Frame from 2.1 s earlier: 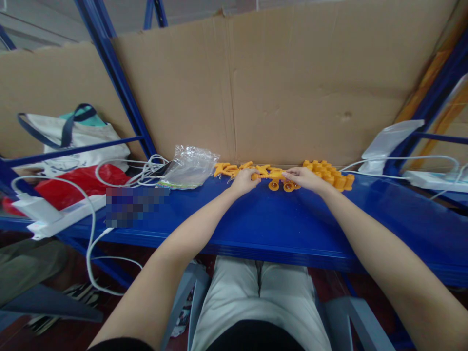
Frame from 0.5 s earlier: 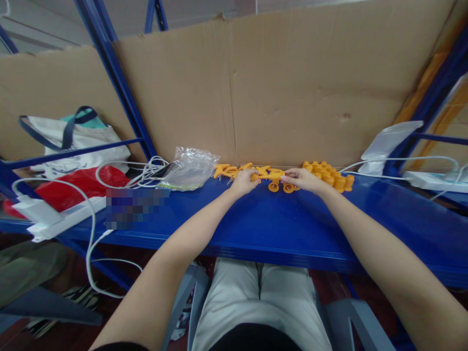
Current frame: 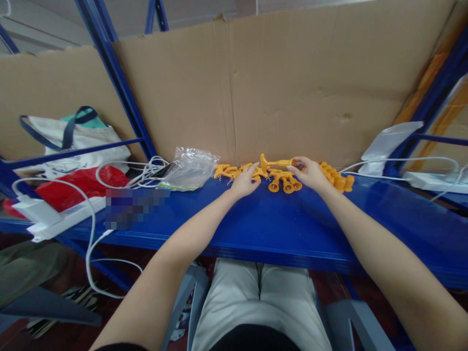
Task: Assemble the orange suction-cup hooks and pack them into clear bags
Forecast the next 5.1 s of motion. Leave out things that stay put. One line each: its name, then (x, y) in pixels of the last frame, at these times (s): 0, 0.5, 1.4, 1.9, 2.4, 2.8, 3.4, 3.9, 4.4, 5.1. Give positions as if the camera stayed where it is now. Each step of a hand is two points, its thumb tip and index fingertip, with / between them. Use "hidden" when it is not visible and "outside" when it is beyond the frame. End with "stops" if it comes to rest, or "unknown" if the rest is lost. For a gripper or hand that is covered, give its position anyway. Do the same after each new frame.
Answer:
orange suction-cup hook body: (285, 163) (287, 175) stops
orange T-shaped hook head: (264, 162) (278, 172) (283, 171) stops
orange T-shaped hook head: hidden hidden hidden hidden hidden hidden hidden hidden (267, 162) (253, 183)
left hand: (259, 180)/(260, 163) (258, 181)/(261, 175) (267, 187)/(270, 186) (267, 189)/(271, 189) (267, 191)/(272, 189) (265, 179)/(270, 180) (263, 172)/(265, 174) (265, 174)/(265, 172) (264, 161)/(260, 161) (252, 155)/(251, 162)
right hand: (286, 166)/(288, 162) (287, 178)/(285, 171) (302, 167)/(297, 168) (310, 177)/(315, 173) (310, 177)/(315, 169) (309, 176)/(313, 169) (309, 177)/(312, 169) (309, 177)/(313, 170) (308, 178)/(314, 170) (308, 174)/(309, 172)

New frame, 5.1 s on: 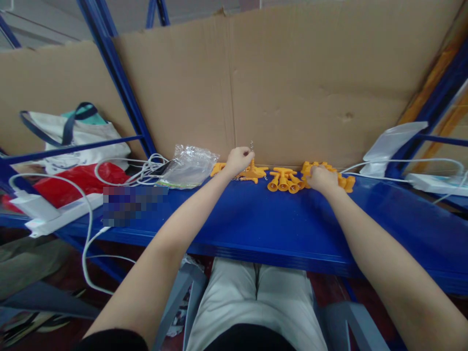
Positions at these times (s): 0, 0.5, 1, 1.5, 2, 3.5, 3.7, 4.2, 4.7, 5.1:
orange suction-cup hook body: hidden hidden (307, 173) (307, 175) (306, 168) (278, 175) stops
small metal spring: (251, 146) (253, 165) (253, 178) hidden hidden hidden hidden hidden hidden hidden
left hand: (251, 154)/(250, 162) (255, 176)/(253, 175) (256, 185)/(252, 186) (257, 182)/(252, 186) (254, 179)/(257, 177) stops
right hand: (308, 175)/(309, 172) (311, 174)/(313, 172) (306, 179)/(310, 175) (303, 185)/(306, 183) (303, 175)/(305, 168) (279, 179)/(274, 173) (278, 178)/(277, 170) (276, 172)/(282, 179) stops

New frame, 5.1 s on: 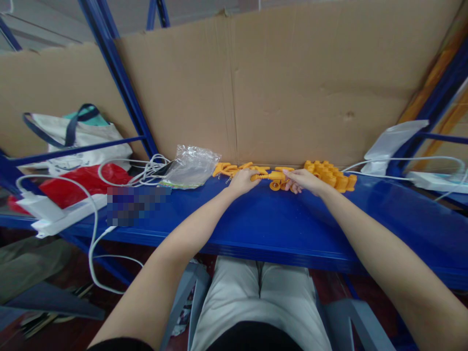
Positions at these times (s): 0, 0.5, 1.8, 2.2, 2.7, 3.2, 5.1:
orange suction-cup hook body: (278, 175) (279, 175) (289, 161) (297, 164) (294, 172) (292, 174) hidden
orange T-shaped hook head: (255, 176) (256, 177) (268, 161) (283, 164) stops
left hand: (258, 179)/(262, 175) (259, 180)/(263, 175) (261, 179)/(263, 163) (264, 185)/(268, 175) (272, 194)/(278, 184) (276, 194)/(280, 185) (209, 175)/(204, 174)
right hand: (280, 170)/(281, 180) (277, 174)/(283, 180) (290, 155)/(293, 160) (292, 167)/(296, 160) (292, 176)/(290, 174) (293, 184)/(287, 172) (284, 183)/(273, 176)

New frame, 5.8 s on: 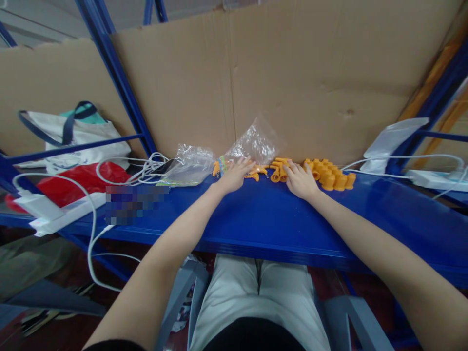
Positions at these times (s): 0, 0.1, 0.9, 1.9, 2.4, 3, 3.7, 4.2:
orange suction-cup hook body: hidden hidden hidden (293, 156) (286, 171) (281, 177) (290, 174) (289, 173)
orange T-shaped hook head: (283, 160) (283, 160) (283, 160) (275, 149) (269, 179) (264, 184) (278, 185) (276, 184)
clear bag with colorful header: (249, 149) (251, 165) (250, 168) (252, 171) (250, 173) (245, 175) stops
left hand: (241, 173)/(256, 161) (242, 183)/(257, 175) (249, 187)/(256, 181) (243, 185)/(253, 187) (240, 181)/(250, 185) (250, 185)/(248, 191) (283, 185)/(269, 189) (271, 185)/(268, 189)
right hand: (287, 177)/(281, 165) (288, 175)/(283, 165) (288, 174)/(289, 166) (298, 163)/(297, 156) (287, 173)/(284, 166) (283, 177)/(285, 172) (294, 170)/(292, 168) (288, 169)/(288, 163)

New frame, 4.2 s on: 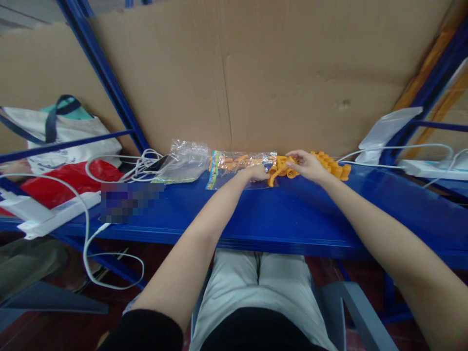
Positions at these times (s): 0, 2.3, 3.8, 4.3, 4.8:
orange suction-cup hook body: (285, 167) (266, 175) (249, 177) (247, 180) (245, 184)
orange T-shaped hook head: (273, 178) (246, 177) (230, 179) stops
clear bag with colorful header: (241, 171) (252, 172) stops
left hand: (268, 179)/(264, 183) (226, 175)/(225, 177) unknown
right hand: (284, 163)/(284, 157) (266, 179)/(268, 180) (253, 181)/(249, 175) (252, 183)/(249, 182) (253, 185)/(248, 185)

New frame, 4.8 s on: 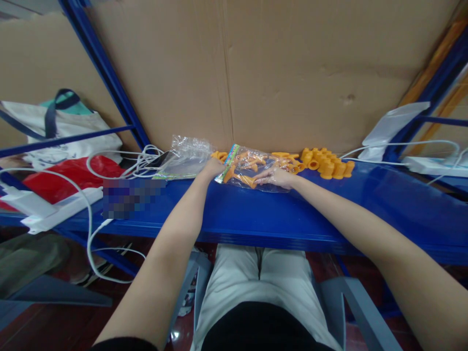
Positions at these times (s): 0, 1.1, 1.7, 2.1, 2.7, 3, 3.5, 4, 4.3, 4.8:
assembled orange suction-cup hook: hidden (286, 160) (287, 160) (286, 162) (293, 156) (297, 147) (289, 171) (296, 164) (292, 158) (285, 167)
right hand: (255, 182)/(250, 181) (252, 186)/(249, 187) (289, 160)/(291, 162) (287, 171)/(290, 166) (298, 152)/(294, 147) (303, 142)/(299, 139) (289, 157)/(289, 157) (298, 148)/(300, 148) (298, 143)/(301, 143) (286, 154)/(290, 154)

